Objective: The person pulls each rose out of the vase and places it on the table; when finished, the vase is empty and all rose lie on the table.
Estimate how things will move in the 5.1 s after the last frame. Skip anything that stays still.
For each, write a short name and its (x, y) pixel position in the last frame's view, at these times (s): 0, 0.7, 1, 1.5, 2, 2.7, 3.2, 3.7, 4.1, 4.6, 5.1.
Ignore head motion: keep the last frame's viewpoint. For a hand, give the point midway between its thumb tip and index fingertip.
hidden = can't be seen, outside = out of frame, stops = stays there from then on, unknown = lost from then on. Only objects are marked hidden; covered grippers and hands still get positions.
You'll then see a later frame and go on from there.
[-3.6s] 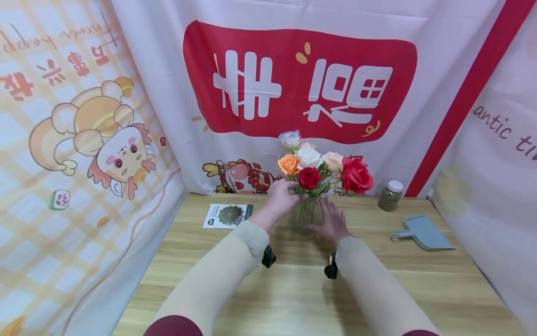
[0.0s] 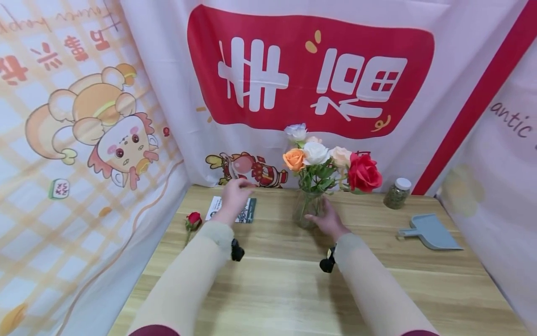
pale blue-white rose: (295, 133) (295, 133) (295, 133) (267, 148) (276, 145) (273, 148) (265, 103) (222, 109) (220, 182) (219, 219) (218, 221)
orange rose: (294, 159) (294, 159) (301, 161) (304, 170) stops
left hand: (250, 186) (299, 181) (298, 178) (300, 170) (294, 180) (292, 171) (283, 136) (240, 158) (215, 215) (211, 247) (208, 244)

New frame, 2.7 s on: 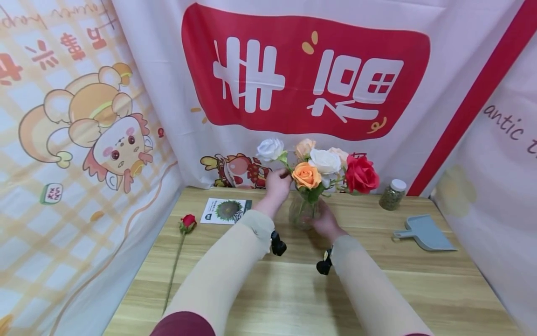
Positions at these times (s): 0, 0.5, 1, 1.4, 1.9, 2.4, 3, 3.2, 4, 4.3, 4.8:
pale blue-white rose: (270, 150) (262, 105) (219, 112) (216, 185) (215, 222) (214, 224) (199, 226) stops
orange rose: (306, 175) (306, 175) (306, 175) (306, 175) (306, 175) (306, 175) (306, 175) (306, 175) (303, 165) (298, 152) (282, 125)
left hand: (289, 173) (280, 138) (236, 160) (211, 218) (206, 250) (204, 247) (253, 199) (281, 196) (301, 181) (296, 170) (285, 149)

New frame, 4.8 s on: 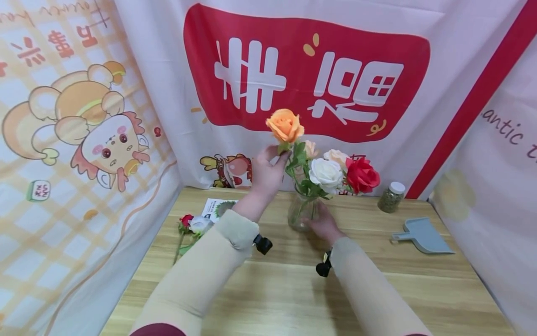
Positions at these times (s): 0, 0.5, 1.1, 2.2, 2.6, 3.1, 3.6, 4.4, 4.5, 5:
orange rose: (284, 126) (258, 155) (246, 220) stops
large white rose: (326, 175) (326, 175) (326, 175) (326, 175) (329, 167) (325, 164) (315, 152) (263, 97) (246, 92) (240, 158)
left hand: (286, 149) (255, 180) (238, 239) (280, 195) (314, 188) (313, 185) (306, 176) (278, 135) (267, 132) (253, 195)

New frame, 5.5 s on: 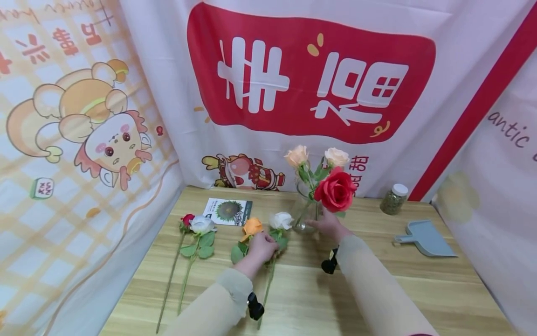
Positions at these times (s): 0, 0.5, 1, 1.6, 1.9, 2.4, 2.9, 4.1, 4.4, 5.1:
large red rose: (335, 189) (335, 189) (335, 189) (335, 189) (335, 189) (358, 163) (366, 162) (349, 206) (339, 224) (337, 224)
left hand: (273, 245) (272, 229) (294, 207) (301, 205) stops
right hand: (308, 208) (308, 209) (307, 208) (308, 206) (312, 221) (313, 188) (330, 179) (349, 235) (338, 248) (331, 196)

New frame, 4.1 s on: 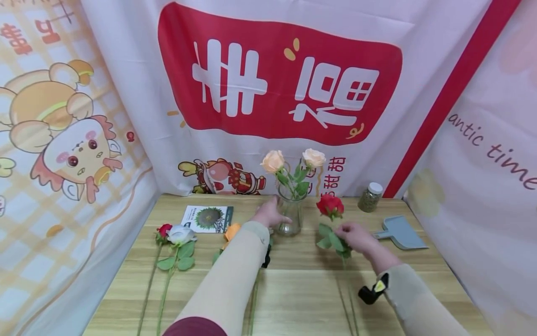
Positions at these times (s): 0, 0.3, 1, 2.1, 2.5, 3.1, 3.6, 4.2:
large red rose: (330, 206) (321, 224) stops
pale cream-pink rose: (314, 159) (314, 159) (314, 159) (322, 132) (389, 93) (359, 196) (347, 228) (344, 230)
right hand: (331, 234) (321, 248) (312, 197) (308, 145) (359, 114) (351, 210) (344, 244) (349, 221)

